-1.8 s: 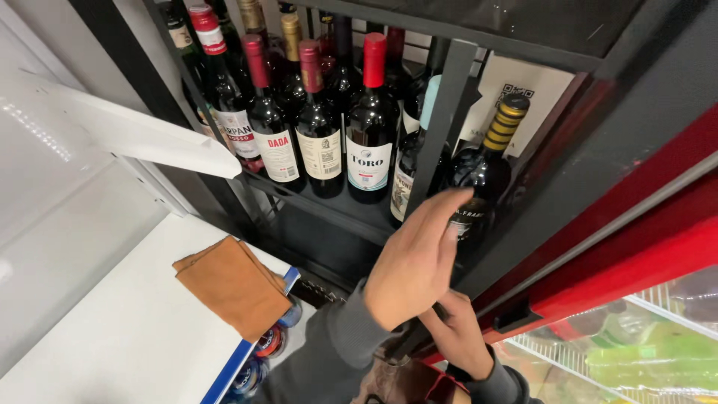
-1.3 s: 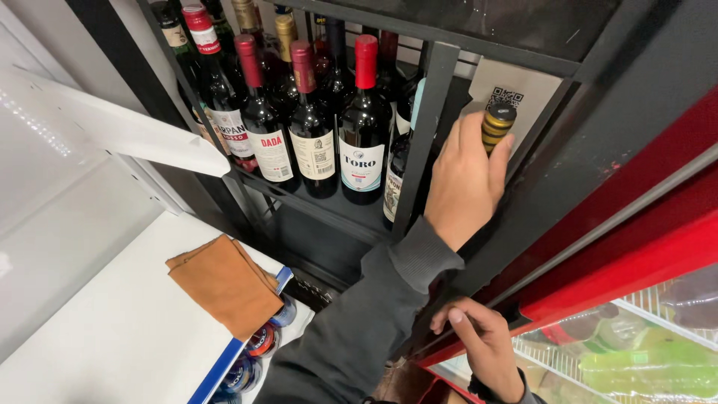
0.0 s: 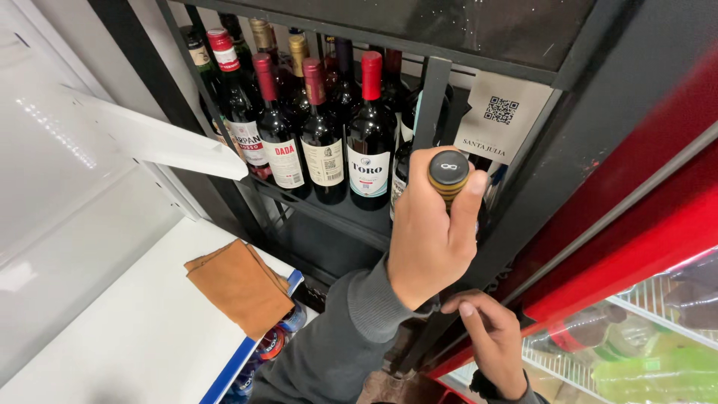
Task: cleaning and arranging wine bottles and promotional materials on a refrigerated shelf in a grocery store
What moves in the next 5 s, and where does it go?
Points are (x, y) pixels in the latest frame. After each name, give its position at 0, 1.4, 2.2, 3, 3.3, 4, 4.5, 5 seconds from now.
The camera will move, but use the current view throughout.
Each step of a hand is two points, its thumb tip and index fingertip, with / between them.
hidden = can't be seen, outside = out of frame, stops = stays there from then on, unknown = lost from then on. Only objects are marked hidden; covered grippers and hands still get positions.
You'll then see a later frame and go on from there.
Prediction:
wine bottle with gold-striped neck: (444, 208) (253, 345) (200, 403) (227, 374) (232, 360) (252, 328) (224, 367) (168, 403)
orange-brown cloth: (240, 287) (240, 287) (238, 277) (208, 316) (196, 350) outside outside (252, 308)
left hand: (474, 177)/(462, 165) (251, 368)/(267, 321) outside/(215, 380) (242, 377)/(223, 350) (265, 368)/(213, 352) (126, 385)/(166, 319) (144, 316)/(148, 367) (71, 350)/(80, 399)
right hand: (463, 304)/(447, 313) (291, 357)/(261, 355) (244, 329)/(237, 279) (257, 359)/(228, 323) (294, 321)/(253, 315) (326, 358)/(274, 345) (307, 376)/(253, 356) (277, 403)/(266, 313)

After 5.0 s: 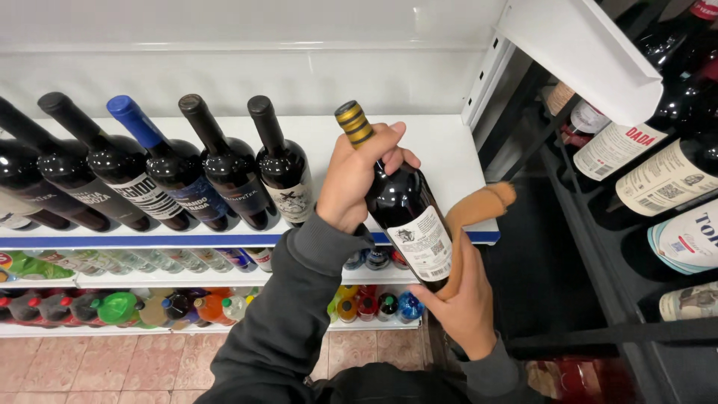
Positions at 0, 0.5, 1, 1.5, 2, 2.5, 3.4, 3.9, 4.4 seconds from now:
wine bottle with gold-striped neck: (406, 213) (427, 223) (429, 243) (409, 214) (419, 233) (401, 200) (392, 182) (369, 170) (354, 173)
orange-brown cloth: (471, 219) (400, 304) (382, 285) (443, 255) (375, 265) (461, 223) (441, 196) stops
left hand: (405, 127)/(383, 159) (436, 121)/(408, 156) (454, 163)/(417, 194) (433, 137)/(414, 173) (458, 128)/(416, 167) (413, 109)/(400, 156) (399, 93)/(398, 142) (381, 126)/(351, 102) (327, 245)/(335, 247)
right hand: (411, 289)/(465, 232) (490, 235)/(429, 227) (484, 243)/(419, 211) (405, 287)/(430, 213) (440, 292)/(430, 226) (384, 255)/(418, 224) (364, 233)/(395, 171) (341, 211)/(370, 149) (339, 216)/(354, 168)

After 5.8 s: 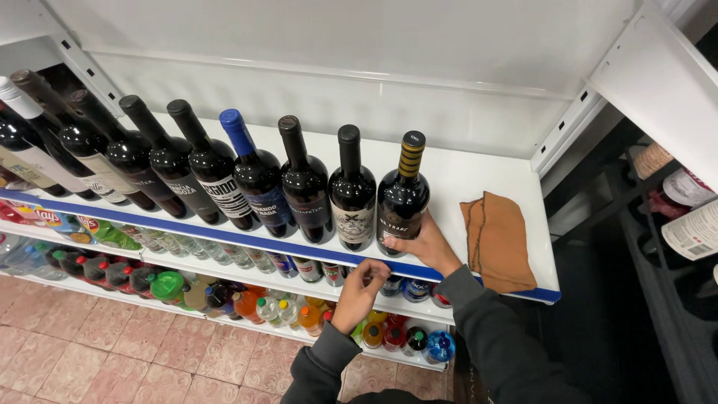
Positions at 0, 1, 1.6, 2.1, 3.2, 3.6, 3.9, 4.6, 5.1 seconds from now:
left hand: (385, 271)/(390, 270) (385, 274)/(391, 274) (382, 278)/(389, 277) (386, 281)/(391, 283) (390, 296)/(397, 303) (449, 315)/(450, 329) (651, 335)/(666, 353) outside outside
right hand: (386, 244)/(399, 200) (389, 245)/(392, 203) (390, 245)/(392, 203) (394, 248)/(401, 210) (392, 257)/(418, 215) (473, 316)/(485, 294) (570, 401)/(573, 379) outside outside

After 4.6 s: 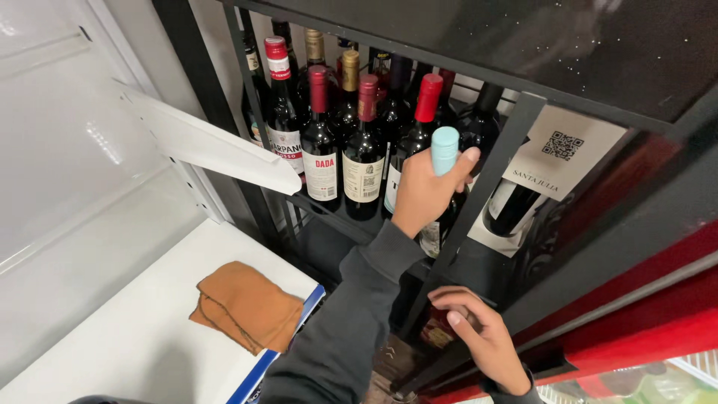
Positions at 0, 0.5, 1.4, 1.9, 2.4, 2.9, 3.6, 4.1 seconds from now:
wine bottle with light blue cap: (438, 202) (415, 209) (276, 389) (256, 403) (269, 381) (281, 363) (301, 371) (281, 342)
orange-brown cloth: (247, 306) (247, 306) (247, 306) (247, 306) (246, 309) (274, 308) (271, 321) (297, 320)
left hand: (474, 152)/(463, 188) (451, 164)/(414, 202) outside/(288, 368) outside/(280, 379) (266, 390)/(268, 355) (301, 353)/(278, 330) (295, 363)/(276, 324) (302, 340)/(277, 322)
right hand: (451, 310)/(432, 304) (442, 300)/(424, 303) outside (310, 378)/(305, 393) (283, 319)/(279, 318) (282, 332)/(280, 344) (299, 372)/(262, 369) (324, 352)/(304, 305)

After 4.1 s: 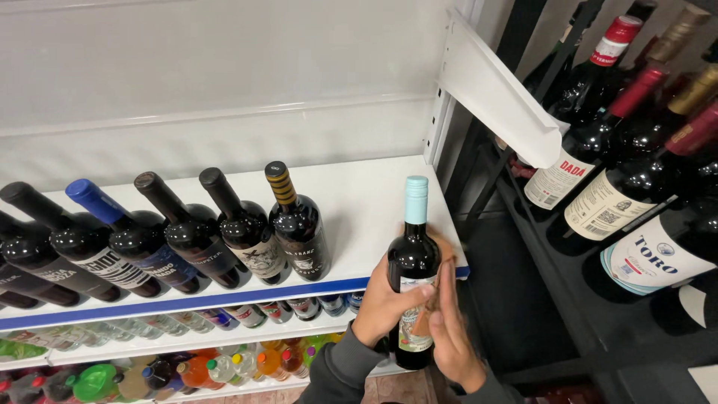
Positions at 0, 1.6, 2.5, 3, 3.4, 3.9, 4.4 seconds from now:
wine bottle with light blue cap: (413, 275) (422, 252) (405, 272) (381, 269) (395, 269) (367, 222) (349, 213)
orange-brown cloth: (440, 269) (452, 292) (441, 228) (419, 228) (435, 227) stops
left hand: (432, 285)/(423, 258) (427, 196)/(422, 234) (412, 234)/(404, 280) (405, 227)/(394, 263) (435, 254)/(411, 265) (342, 295)/(349, 287) (332, 301)/(338, 297)
right hand: (437, 313)/(448, 267) (482, 254)/(438, 240) (464, 220)/(458, 211) (424, 231)/(427, 204) (378, 302)/(381, 253) (349, 256)/(357, 238) (339, 247)/(351, 218)

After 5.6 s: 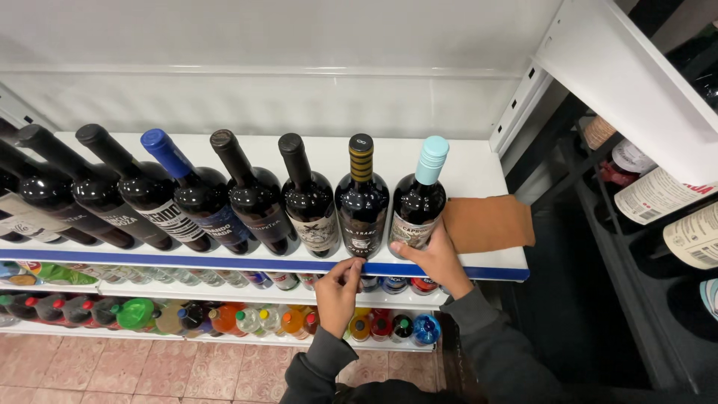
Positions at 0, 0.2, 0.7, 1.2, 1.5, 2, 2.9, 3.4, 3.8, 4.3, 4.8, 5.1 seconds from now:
orange-brown cloth: (489, 223) (489, 223) (489, 223) (489, 223) (477, 224) (523, 254) (491, 300) (483, 245) stops
left hand: (357, 263)/(365, 263) (357, 262)/(365, 263) (357, 262)/(365, 263) (365, 273)/(374, 275) (395, 279)/(406, 290) (470, 293)/(471, 269) (488, 298)/(493, 268) (460, 319)/(467, 299) (556, 321)/(572, 317) outside outside outside
right hand: (394, 244)/(413, 208) (394, 244)/(412, 207) (392, 244)/(411, 206) (414, 250)/(434, 203) (483, 250)/(488, 229) (568, 263)/(567, 252) (512, 307)/(517, 282) (520, 275)/(537, 261) (616, 344)/(615, 326) outside outside outside

